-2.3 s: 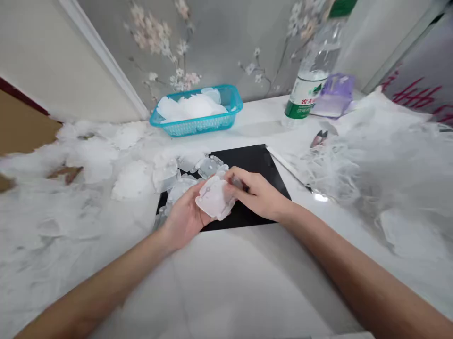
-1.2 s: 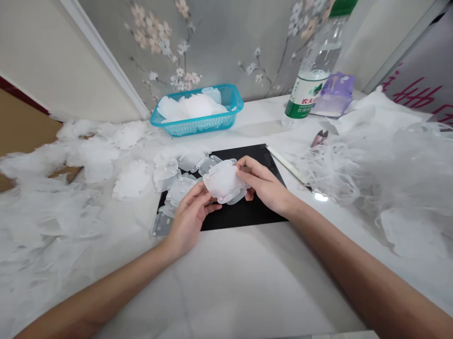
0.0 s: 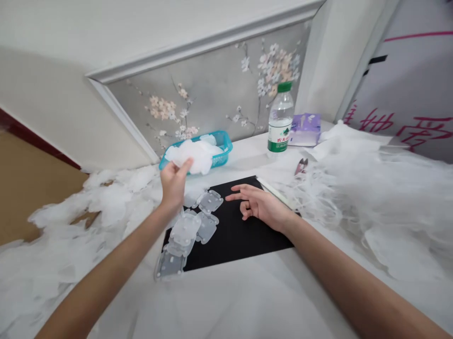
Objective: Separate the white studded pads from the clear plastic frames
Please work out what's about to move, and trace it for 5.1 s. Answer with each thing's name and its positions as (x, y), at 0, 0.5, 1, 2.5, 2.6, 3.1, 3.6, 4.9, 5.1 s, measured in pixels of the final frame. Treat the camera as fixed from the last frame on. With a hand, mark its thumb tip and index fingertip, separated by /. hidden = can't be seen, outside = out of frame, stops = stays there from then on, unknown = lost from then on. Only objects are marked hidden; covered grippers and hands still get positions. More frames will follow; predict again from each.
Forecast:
stack of white pads: (193, 156) (205, 145) (199, 153) stops
small stack of white pads: (148, 219) (148, 219) (148, 219) (184, 216) (186, 208) (188, 204) (192, 216) (213, 220) (213, 221)
left hand: (192, 157)/(192, 158) (216, 147)/(204, 140) (147, 191)/(147, 191) (199, 219)/(213, 203) (193, 211)/(197, 194) (188, 207)/(186, 198) (207, 214)/(195, 195) (211, 232)/(211, 206) (211, 233)/(211, 207)
right hand: (240, 191)/(234, 190) (245, 186)/(243, 190) (240, 194)/(240, 198) (237, 199)/(238, 203) (238, 200)/(238, 203) (239, 200)/(239, 203) (239, 200)/(239, 203) (242, 208)/(238, 208) (240, 208)/(241, 210)

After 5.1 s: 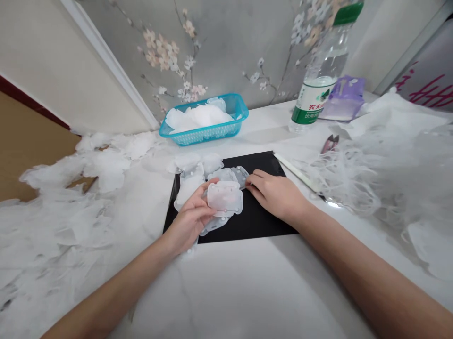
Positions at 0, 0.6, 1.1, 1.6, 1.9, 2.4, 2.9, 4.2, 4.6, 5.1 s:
small stack of white pads: (225, 198) (225, 199) (224, 199) (223, 198) (222, 198) (223, 199) (223, 199) (224, 198) (224, 198) (187, 112)
white pad with clear rim: (228, 176) (230, 179) (252, 180) (224, 195) (224, 196) (225, 199) (227, 199) (226, 200) (226, 201) (187, 108)
translucent studded pad: (239, 176) (239, 176) (239, 176) (239, 176) (239, 176) (237, 175) (246, 176) (231, 195) (231, 196) (192, 108)
left hand: (217, 209)/(217, 181) (213, 208)/(215, 206) (214, 202)/(212, 176) (220, 200)/(214, 176) (220, 199)/(214, 176) (217, 200)/(215, 176) (216, 200)/(216, 176) (220, 200)/(217, 177) (220, 201)/(217, 177) (179, 118)/(175, 106)
right hand: (250, 184)/(249, 187) (249, 184)/(246, 187) (270, 161)/(265, 164) (240, 184)/(239, 186) (253, 171)/(253, 174) (251, 190)/(241, 180) (252, 186)/(248, 181) (269, 176)/(258, 173) (274, 175)/(263, 172) (271, 169)/(262, 167)

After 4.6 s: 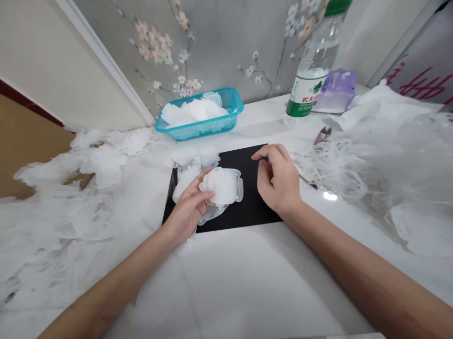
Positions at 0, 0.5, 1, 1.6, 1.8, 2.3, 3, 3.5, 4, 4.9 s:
small stack of white pads: (220, 189) (181, 105) (182, 109) hidden hidden hidden hidden hidden hidden hidden
white pad with clear rim: (220, 187) (181, 103) hidden hidden hidden hidden hidden hidden hidden hidden
translucent studded pad: (226, 186) (187, 101) hidden hidden hidden hidden hidden hidden hidden hidden
thin white pad in clear frame: (207, 156) (207, 156) (207, 156) (206, 147) (217, 146) (234, 166) (245, 161) (248, 159) (248, 160) (228, 171)
translucent studded pad: hidden (185, 157) (185, 157) (199, 150) (205, 147) (201, 176) (214, 177) (222, 187) (220, 184) (218, 184)
left hand: (216, 191)/(213, 169) (174, 111)/(169, 100) (166, 107)/(162, 104) (206, 154)/(208, 148) (217, 150)/(214, 151) (215, 177)/(215, 170) (223, 187)/(220, 167) (229, 191)/(217, 168) (221, 182)/(222, 174) (211, 200)/(218, 181)
right hand: (268, 165)/(256, 162) (265, 160)/(257, 158) (261, 160)/(254, 159) (263, 160)/(255, 159) (259, 160)/(253, 159) (242, 164)/(246, 169) (253, 156)/(258, 160) (257, 154)/(262, 158) (258, 156)/(261, 158) (237, 179)/(234, 179)

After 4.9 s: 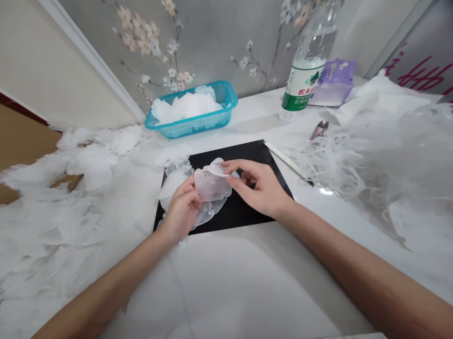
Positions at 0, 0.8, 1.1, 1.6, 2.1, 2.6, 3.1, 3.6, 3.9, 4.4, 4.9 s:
thin white pad in clear frame: (219, 172) (224, 174) (230, 179) (231, 181) (231, 182) (201, 141) (198, 96) (188, 101) hidden hidden hidden
translucent studded pad: (211, 185) (206, 183) (205, 183) (205, 184) (205, 184) (172, 150) hidden hidden hidden hidden hidden
bunch of white pads in clear frames: (171, 189) (171, 189) (171, 189) (171, 189) (171, 189) (171, 189) (171, 189) (171, 189) (171, 189) (174, 189) (219, 190)
left hand: (203, 202)/(210, 182) (217, 186)/(212, 170) (218, 188)/(213, 173) (216, 188)/(213, 174) (215, 187)/(213, 173) (187, 149)/(185, 139) (202, 98)/(195, 86) (174, 122)/(169, 110) (175, 211)/(171, 176) (176, 200)/(183, 184) (203, 182)/(209, 178)
right hand: (229, 180)/(227, 179) (235, 181)/(229, 153) (242, 167)/(243, 165) (250, 167)/(246, 169) (253, 169)/(245, 161) (250, 161)/(245, 157) (250, 162)/(242, 156) (247, 165)/(241, 158) (247, 167)/(241, 161) (247, 168)/(241, 163) (224, 180)/(229, 178)

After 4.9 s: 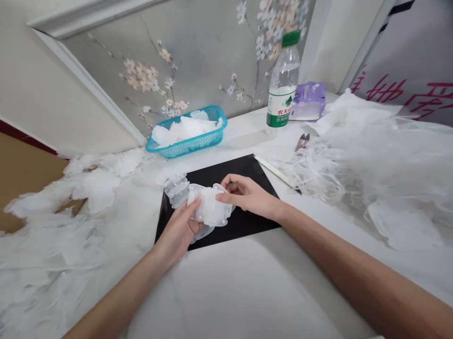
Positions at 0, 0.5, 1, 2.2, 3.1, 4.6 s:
bunch of white pads in clear frames: (211, 205) (204, 203) (204, 204) (202, 203) (203, 204) (217, 180)
translucent pad with white center: hidden hidden (229, 179) (229, 184) (214, 200) (230, 192)
left hand: (200, 198)/(207, 193) (211, 209)/(206, 193) (206, 204)/(203, 192) (208, 210)/(202, 190) (210, 211)/(207, 192) (204, 204)/(207, 192)
right hand: (218, 196)/(224, 193) (217, 201)/(218, 192) (229, 180)/(231, 180) (239, 174)/(239, 178) (218, 193)/(217, 188) (226, 187)/(228, 184)

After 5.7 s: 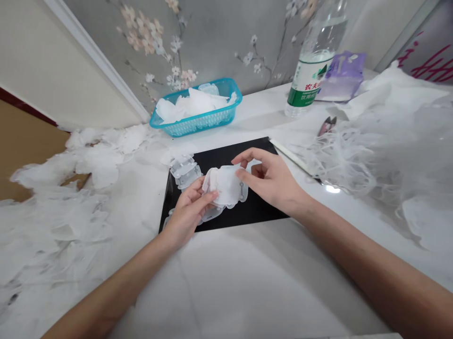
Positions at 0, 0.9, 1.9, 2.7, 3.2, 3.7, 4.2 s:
bunch of white pads in clear frames: (225, 186) (228, 197) (228, 193) (223, 197) (223, 196) stops
left hand: (218, 191)/(220, 177) (223, 195)/(227, 184) (217, 187)/(223, 181) (221, 192)/(220, 198) (214, 187)/(218, 189) (201, 185)/(212, 182) (199, 182)/(209, 185)
right hand: (239, 172)/(235, 167) (237, 167)/(238, 174) (235, 172)/(233, 178) (228, 193)/(228, 179) unknown

